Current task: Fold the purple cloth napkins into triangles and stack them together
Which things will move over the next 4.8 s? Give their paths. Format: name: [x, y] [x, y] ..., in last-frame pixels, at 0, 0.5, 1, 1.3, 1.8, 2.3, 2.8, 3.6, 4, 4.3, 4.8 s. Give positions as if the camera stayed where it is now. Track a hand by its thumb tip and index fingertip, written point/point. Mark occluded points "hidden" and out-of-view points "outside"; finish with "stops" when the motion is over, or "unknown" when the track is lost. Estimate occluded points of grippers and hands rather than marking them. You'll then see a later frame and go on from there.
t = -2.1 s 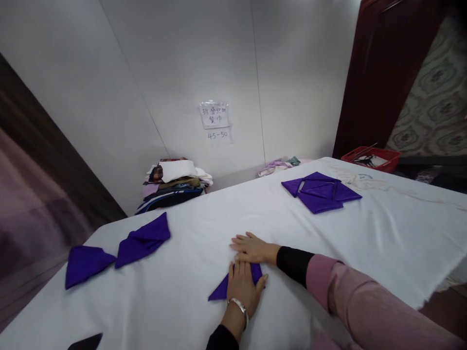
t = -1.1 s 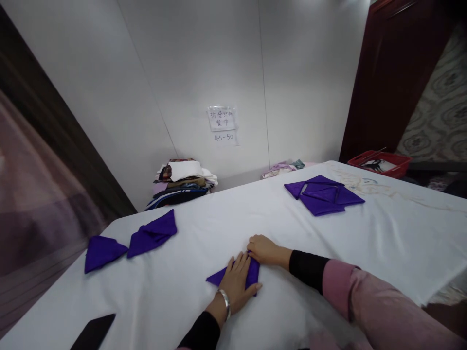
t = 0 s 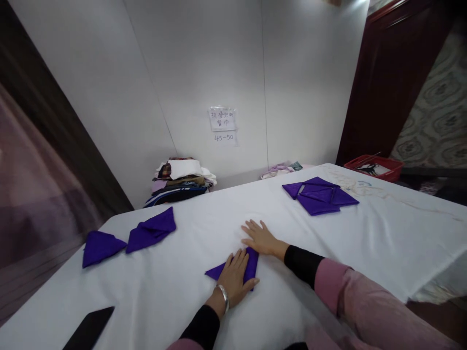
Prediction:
left hand: [258, 279]/[250, 254] [256, 278]/[250, 254] [256, 280]/[251, 255] [255, 281]/[252, 255] [259, 287]/[252, 258] [259, 290]/[254, 259] [230, 280]/[219, 263] [235, 286]/[225, 270] [211, 283]/[213, 275] [209, 284]/[214, 279] [217, 279]/[218, 273]
right hand: [243, 243]/[242, 228] [240, 254]/[236, 240] [238, 254]/[233, 237] [238, 261]/[232, 244] [242, 261]/[239, 245] [247, 266]/[241, 249] [248, 269]/[242, 251] unknown

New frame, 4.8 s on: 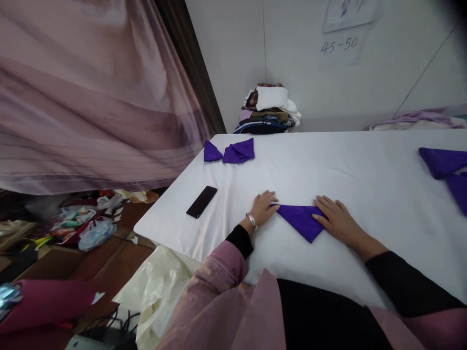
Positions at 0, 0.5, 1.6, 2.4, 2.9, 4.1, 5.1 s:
purple cloth napkin: [305, 220] [306, 220] [305, 219] [305, 220] [307, 219] [302, 203] [302, 203]
left hand: [277, 207]/[279, 203] [284, 209]/[281, 209] [277, 203]/[274, 208] [306, 226]/[302, 207] [300, 235]/[306, 214] [288, 201]/[289, 191] [307, 221]/[306, 202]
right hand: [314, 216]/[311, 200] [314, 216]/[311, 201] [314, 216]/[311, 202] [313, 216]/[310, 202] [313, 216]/[310, 202] [322, 211]/[321, 200] [327, 204]/[320, 193]

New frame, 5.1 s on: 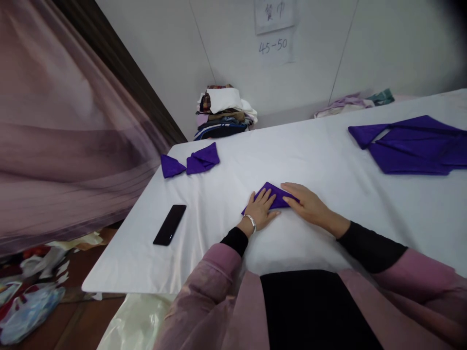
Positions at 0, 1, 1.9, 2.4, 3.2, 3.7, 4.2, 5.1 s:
left hand: [280, 213]/[276, 195] [279, 213]/[277, 195] [277, 213]/[274, 195] [246, 218]/[245, 209] [243, 215]/[247, 212] [238, 217]/[241, 216] [282, 213]/[271, 193] [280, 210]/[269, 193]
right hand: [291, 193]/[284, 184] [272, 207]/[266, 191] [275, 211]/[272, 191] stops

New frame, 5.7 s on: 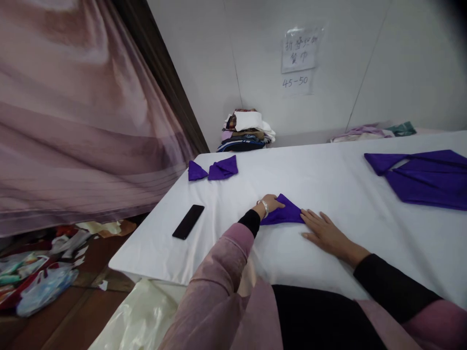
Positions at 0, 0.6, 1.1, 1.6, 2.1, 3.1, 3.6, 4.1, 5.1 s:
purple cloth napkin: [283, 212] [292, 191] [292, 226] [294, 225] [293, 226] [291, 230] [290, 230] [291, 230] [286, 229]
left hand: [285, 207]/[280, 203] [288, 196]/[288, 191] [294, 251]/[294, 240] [308, 230]/[301, 224] [304, 227]/[303, 228] [273, 227]/[274, 223] [257, 225]/[263, 219] [262, 227]/[263, 222] [258, 216]/[259, 219]
right hand: [304, 235]/[298, 215] [303, 196]/[299, 193] [316, 218]/[304, 212] [320, 217]/[317, 219] [315, 219]/[317, 223] [295, 241]/[291, 219] [297, 242]/[291, 219] [298, 242]/[291, 220] [294, 241]/[289, 215]

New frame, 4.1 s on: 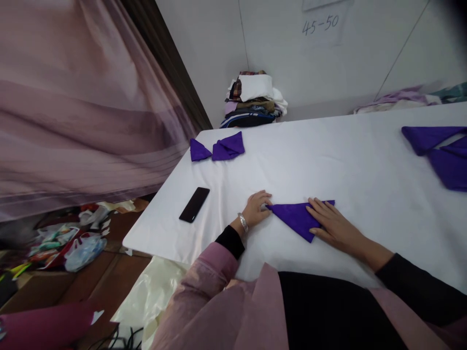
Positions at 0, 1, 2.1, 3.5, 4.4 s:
purple cloth napkin: [304, 218] [298, 216] [298, 215] [301, 222] [326, 223]
left hand: [271, 213]/[272, 208] [266, 202]/[268, 204] [287, 212]/[290, 200] [303, 209]/[297, 206] [323, 208]/[317, 197]
right hand: [310, 231]/[304, 207] [308, 232]/[303, 202] [308, 229]/[304, 202] [312, 229]/[307, 203] [347, 209]/[337, 200]

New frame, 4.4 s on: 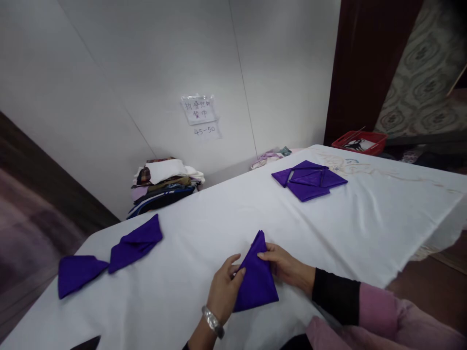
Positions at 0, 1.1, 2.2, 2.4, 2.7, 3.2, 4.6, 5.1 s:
purple cloth napkin: [255, 281] [269, 280] [289, 189] [285, 189] [279, 189] [280, 189] stops
left hand: [246, 267]/[242, 256] [265, 265]/[266, 264] unknown
right hand: [259, 257]/[253, 252] [281, 276]/[273, 275] [288, 190]/[289, 186] unknown

